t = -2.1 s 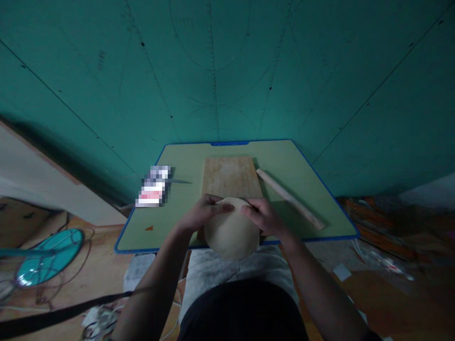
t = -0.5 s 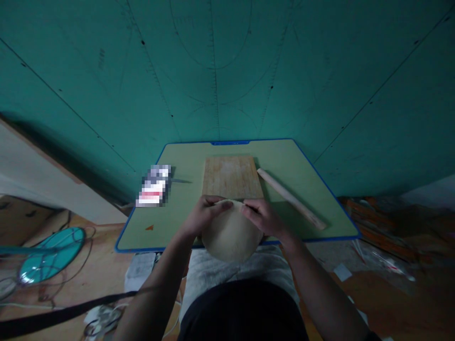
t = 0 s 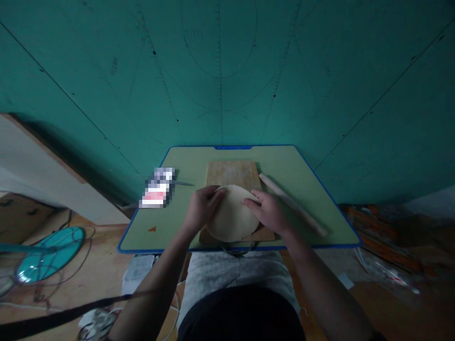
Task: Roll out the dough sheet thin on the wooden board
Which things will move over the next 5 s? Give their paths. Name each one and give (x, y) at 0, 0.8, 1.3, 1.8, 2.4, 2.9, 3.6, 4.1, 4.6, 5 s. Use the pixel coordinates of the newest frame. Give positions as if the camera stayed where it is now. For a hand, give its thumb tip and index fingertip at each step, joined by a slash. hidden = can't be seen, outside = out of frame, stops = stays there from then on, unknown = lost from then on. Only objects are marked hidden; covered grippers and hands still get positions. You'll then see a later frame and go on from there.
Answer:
round flat dough sheet: (232, 214) (235, 207) (236, 208) (238, 205) (237, 219) (241, 222) (239, 215) (243, 217) (230, 208) (236, 209)
left hand: (225, 190)/(225, 192) (231, 214)/(229, 195) (233, 213)/(233, 196) (238, 216)/(241, 207) (244, 259)/(243, 223) (226, 214)/(225, 224) (235, 209)/(231, 212) (236, 195)/(228, 212) (250, 219)/(244, 197) (247, 216)/(241, 196)
right hand: (242, 198)/(251, 205) (241, 216)/(236, 197) (244, 216)/(236, 204) (250, 219)/(238, 209) (252, 247)/(240, 224) (252, 219)/(258, 223) (243, 196)/(253, 205) (246, 187)/(254, 201) (284, 196)/(288, 190) (293, 200)/(294, 201)

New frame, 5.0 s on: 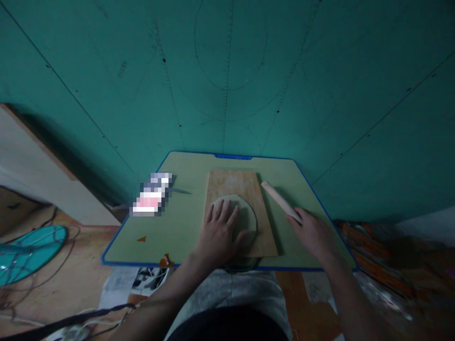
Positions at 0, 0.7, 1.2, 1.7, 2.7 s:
wooden rolling pin: (295, 217) (283, 213) (281, 218) (275, 218) (275, 218)
left hand: (244, 230)/(238, 208) (224, 224)/(218, 202) stops
right hand: (291, 215)/(291, 216) (277, 213)/(277, 213) (276, 216)/(278, 210) (263, 219)/(258, 216) (262, 218)/(259, 206)

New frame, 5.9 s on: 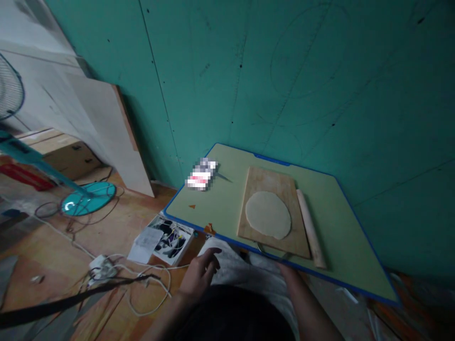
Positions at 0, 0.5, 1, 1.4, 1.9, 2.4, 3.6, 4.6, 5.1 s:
orange juice bottle with dark blue label: hidden (246, 276) (235, 266) (243, 257) (232, 257) (231, 256) (235, 268) (242, 255) (251, 255)
left hand: (218, 260)/(223, 254) (225, 262)/(232, 262) unknown
right hand: (263, 235)/(264, 226) (266, 304)/(267, 275) (296, 276)/(287, 276) (299, 281)/(295, 285) (297, 299)/(285, 274) (294, 300)/(277, 274) (287, 288)/(273, 267) (272, 264)/(263, 262) (279, 262)/(266, 271)

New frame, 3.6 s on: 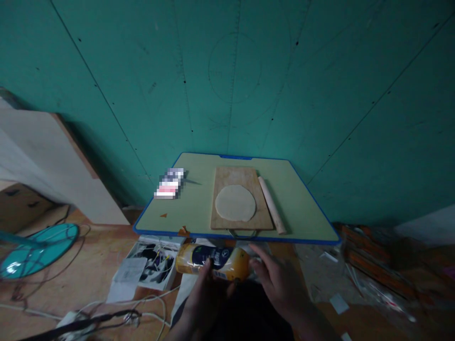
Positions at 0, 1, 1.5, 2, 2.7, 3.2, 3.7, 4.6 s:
wooden rolling pin: (271, 205) (271, 205) (271, 205) (271, 205) (270, 205) (268, 206) (270, 199) (234, 202)
orange juice bottle with dark blue label: (215, 260) (226, 250) (235, 247) hidden hidden hidden hidden hidden
left hand: (213, 259)/(226, 261) (223, 243)/(231, 252) (233, 239)/(232, 243) unknown
right hand: (256, 258)/(246, 246) (252, 249)/(246, 250) (260, 246)/(252, 258) (287, 235)/(280, 238) (272, 219)/(268, 207) (269, 221)/(266, 207) (278, 212)/(277, 200) (252, 186)/(248, 184)

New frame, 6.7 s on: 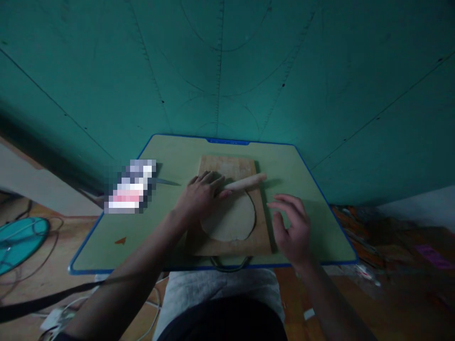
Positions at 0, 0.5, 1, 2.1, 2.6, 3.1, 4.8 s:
wooden rolling pin: (225, 189) (216, 186) (216, 185) (216, 184) (214, 182) (211, 180) (194, 165)
left hand: (230, 192)/(226, 180) (219, 191)/(220, 184) (218, 191)/(219, 184) (218, 190)/(219, 185) (218, 188)/(217, 186) (216, 185)/(214, 185) (199, 169)/(195, 162)
right hand: (275, 209)/(263, 202) (249, 212)/(240, 199) (254, 210)/(247, 203) (286, 210)/(287, 208) (273, 230)/(269, 212) (267, 206)/(269, 184) (337, 200)/(330, 198)

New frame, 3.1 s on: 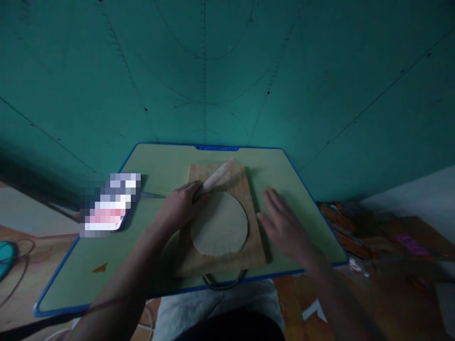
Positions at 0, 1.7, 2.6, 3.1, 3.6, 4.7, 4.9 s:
wooden rolling pin: (200, 190) (182, 176) (216, 228) (214, 202) (215, 220) (196, 229) (198, 220)
left hand: (206, 195)/(204, 195) (188, 180)/(183, 173) (214, 231)/(211, 210) (204, 186)/(202, 181) (208, 212)/(207, 201) (185, 234)/(179, 233) (180, 217)/(180, 222)
right hand: (259, 213)/(260, 191) (324, 203)/(318, 200) (233, 215)/(231, 201) (229, 176)/(227, 174) (231, 203)/(229, 194) (229, 228)/(225, 211) (224, 217)/(224, 198)

